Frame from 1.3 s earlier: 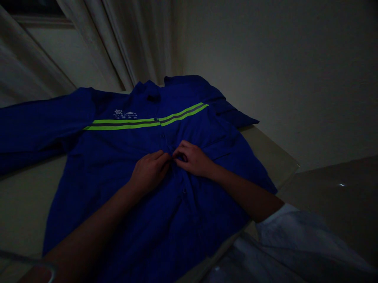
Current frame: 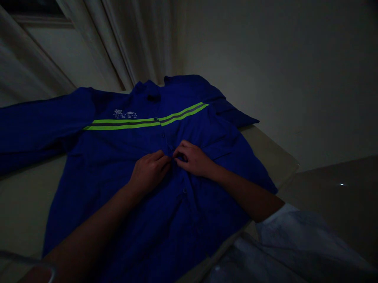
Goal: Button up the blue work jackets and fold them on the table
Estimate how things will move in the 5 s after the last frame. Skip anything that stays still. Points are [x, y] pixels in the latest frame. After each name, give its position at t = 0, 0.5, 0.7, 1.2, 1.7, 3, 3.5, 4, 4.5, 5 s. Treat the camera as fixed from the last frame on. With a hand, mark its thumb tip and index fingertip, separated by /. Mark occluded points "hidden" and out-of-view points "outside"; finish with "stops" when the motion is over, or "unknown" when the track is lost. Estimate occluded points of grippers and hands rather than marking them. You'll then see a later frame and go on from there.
left hand: [168, 162]/[169, 163] [168, 162]/[168, 164] [168, 163]/[169, 164] [171, 163]/[169, 162] [171, 163]/[170, 162] [170, 155]/[167, 165] [171, 158]/[165, 165] stops

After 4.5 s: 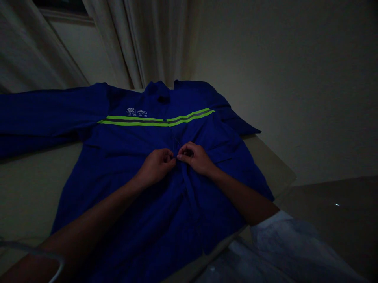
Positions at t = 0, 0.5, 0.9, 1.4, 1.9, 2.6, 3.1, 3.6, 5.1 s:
blue work jacket with green stripes: [169, 168] [168, 167] [169, 163] [167, 150] [167, 152] [173, 159] [169, 154] [169, 155] [168, 162]
right hand: [177, 156]/[179, 155] [180, 155]/[177, 155] [197, 131]/[196, 127] [168, 91]/[168, 84] [180, 97]/[174, 90] [239, 103]/[243, 107] [233, 102]/[237, 103] [207, 108]/[199, 101] [194, 121]/[193, 120]

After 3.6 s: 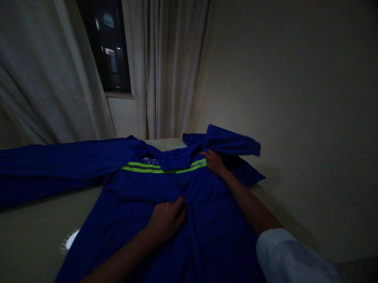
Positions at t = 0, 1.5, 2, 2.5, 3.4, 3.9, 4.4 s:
blue work jacket with green stripes: [174, 204] [172, 213] [175, 211] [176, 210] [179, 217] [178, 222] [171, 156]
right hand: [209, 158]/[202, 152] [199, 169]/[198, 169] [207, 157]/[202, 160] [213, 151]/[214, 146] [205, 178]/[204, 166] [264, 249]/[261, 215] [231, 128]/[229, 129]

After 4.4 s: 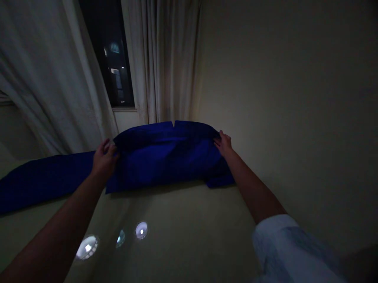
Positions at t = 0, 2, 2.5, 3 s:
blue work jacket with green stripes: [168, 157] [169, 198] [212, 160] [224, 165]
right hand: [218, 130]/[217, 132] [217, 181]/[217, 173] [214, 96]/[216, 99] [189, 153]/[192, 148]

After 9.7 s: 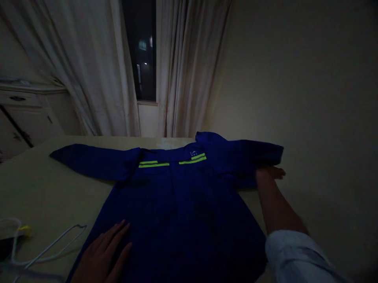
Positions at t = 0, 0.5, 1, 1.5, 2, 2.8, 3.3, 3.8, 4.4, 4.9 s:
blue work jacket with green stripes: [174, 208] [169, 202] [169, 201] [173, 221] [170, 221] [171, 219] [174, 213] [176, 216] [173, 224] [172, 230]

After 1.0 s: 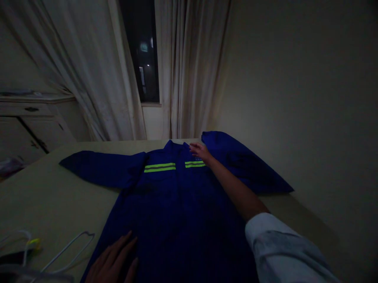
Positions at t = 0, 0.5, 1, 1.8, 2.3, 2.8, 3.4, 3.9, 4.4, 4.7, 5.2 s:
blue work jacket with green stripes: [177, 208] [182, 234] [179, 234] [180, 231] [183, 222] [185, 227] [182, 238] [181, 246] [184, 233] [179, 209] [179, 201]
right hand: [189, 146]/[189, 144] outside/[204, 271] outside outside outside unknown

